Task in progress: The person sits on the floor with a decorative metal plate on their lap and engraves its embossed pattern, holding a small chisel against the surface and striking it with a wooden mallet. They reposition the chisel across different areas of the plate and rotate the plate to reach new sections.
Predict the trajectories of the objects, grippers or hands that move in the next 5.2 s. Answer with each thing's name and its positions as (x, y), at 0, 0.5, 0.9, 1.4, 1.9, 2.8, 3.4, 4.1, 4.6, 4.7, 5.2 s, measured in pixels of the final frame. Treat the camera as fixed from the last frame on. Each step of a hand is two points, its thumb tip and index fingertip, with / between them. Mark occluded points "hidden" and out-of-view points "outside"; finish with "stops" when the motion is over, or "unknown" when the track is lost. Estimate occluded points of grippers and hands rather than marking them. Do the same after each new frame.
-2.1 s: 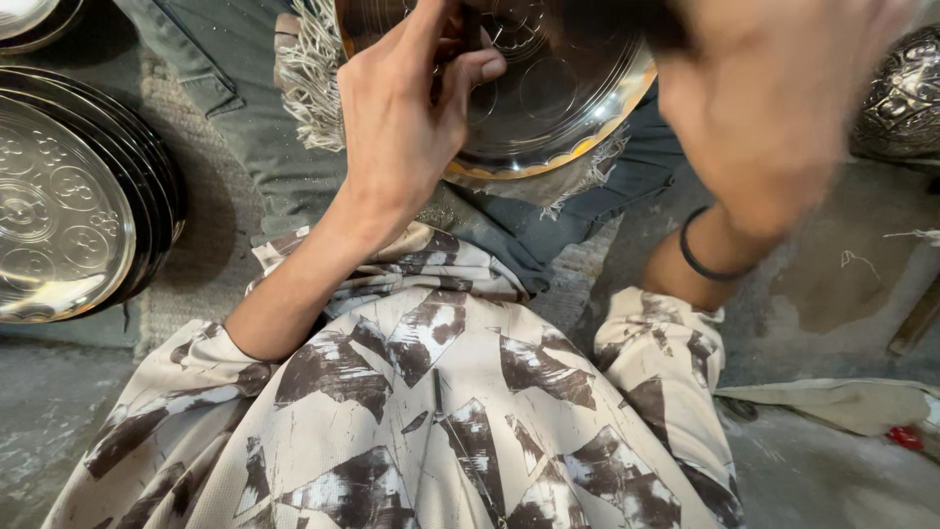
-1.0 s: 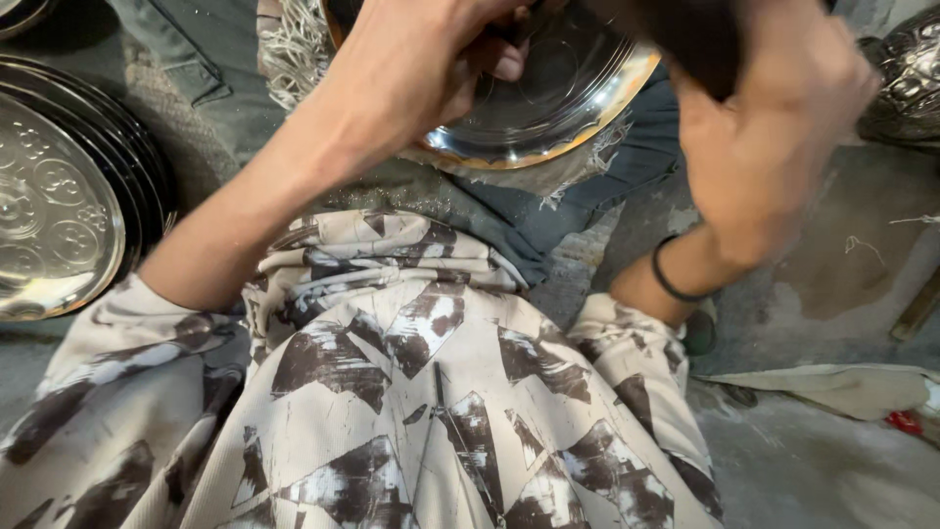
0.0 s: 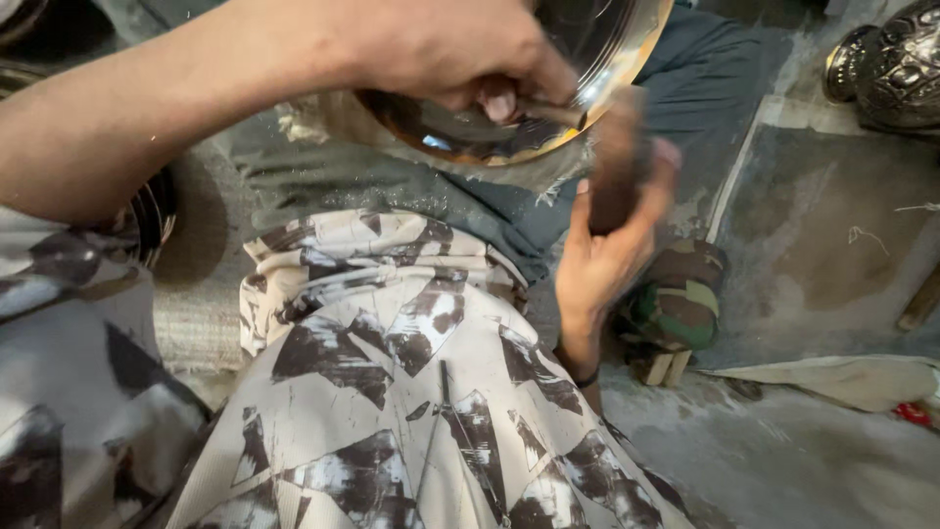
dark wooden mallet: (618, 159) (650, 204) (635, 188) (804, 91) (654, 16) (751, 100) (634, 167) (721, 86) (658, 39) (618, 28) (637, 18)
small metal chisel: (543, 110) (528, 137) (530, 83) (454, 29) (455, 26) (538, 61) (533, 111) (488, 23) (490, 32) (488, 28) (463, 31)
left hand: (511, 104)/(544, 105) (487, 128)/(528, 132) (482, 106)/(563, 90) (460, 48)/outside (451, 50)/outside (456, 95)/(528, 56) (473, 113)/(539, 109) (417, 59)/(477, 25) (443, 55)/(489, 16) (441, 60)/(492, 12) (441, 58)/(470, 9)
right hand: (581, 186)/(676, 166) (593, 190)/(683, 195) (584, 190)/(661, 184) (644, 94)/(778, 28) (648, 38)/outside (629, 124)/(742, 63) (589, 180)/(650, 146) (635, 127)/(776, 77) (636, 57)/outside (631, 84)/(652, 6) (617, 52)/(646, 12)

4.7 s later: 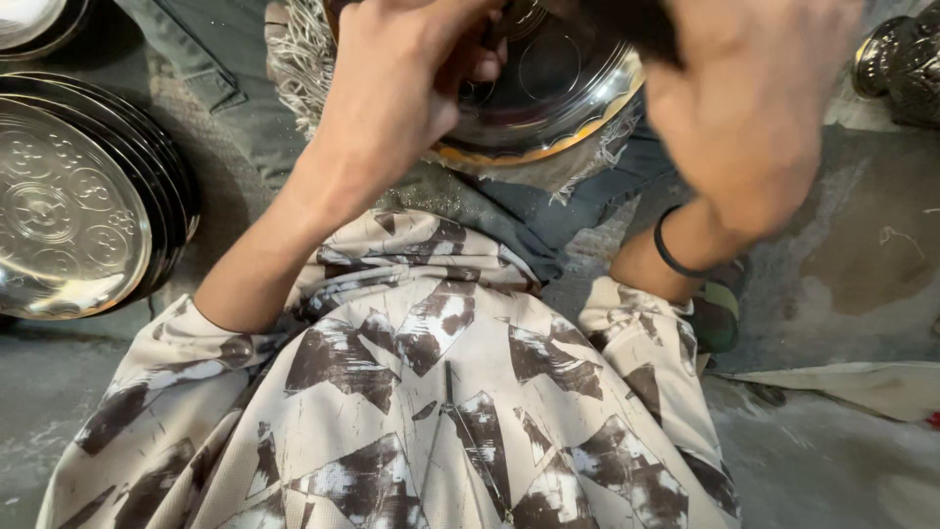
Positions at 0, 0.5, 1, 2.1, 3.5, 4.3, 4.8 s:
dark wooden mallet: (632, 22) (652, 10) (678, 38) (815, 153) (714, 70) (625, 18) outside
small metal chisel: (496, 26) (470, 31) (450, 31) (577, 99) (563, 70) (535, 3) outside
left hand: (449, 60)/(500, 11) (449, 59)/(476, 8) (464, 51)/outside (525, 94)/(558, 92) (488, 70)/(560, 60) (468, 48)/(517, 1) (448, 43)/outside
right hand: (647, 79)/outside (631, 46)/(661, 4) (654, 55)/outside (638, 165)/(761, 172) (614, 153)/(708, 111) (641, 52)/outside outside

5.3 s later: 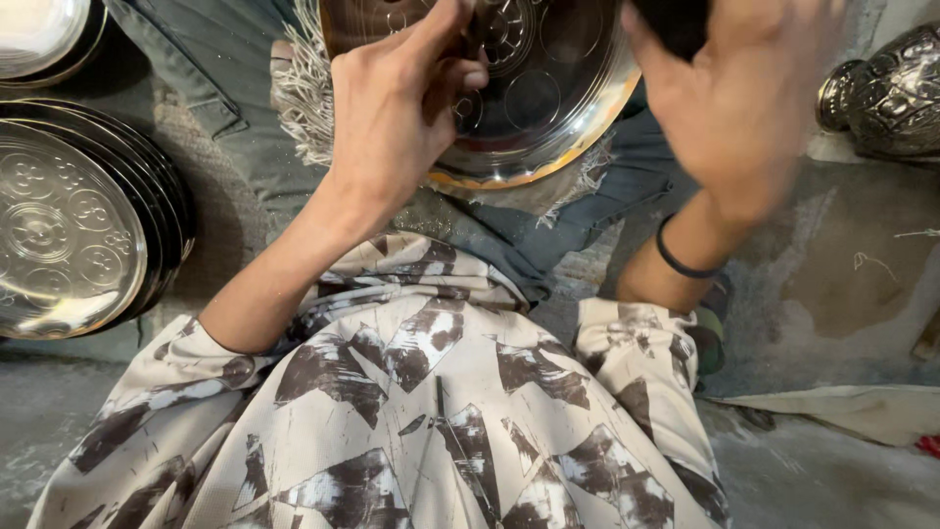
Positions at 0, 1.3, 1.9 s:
dark wooden mallet: (673, 22) (592, 34) (776, 35)
small metal chisel: (470, 32) (486, 41) outside
left hand: (458, 65)/(473, 6) (454, 68)/(489, 21) outside
right hand: outside (594, 25)/outside (669, 40)/outside

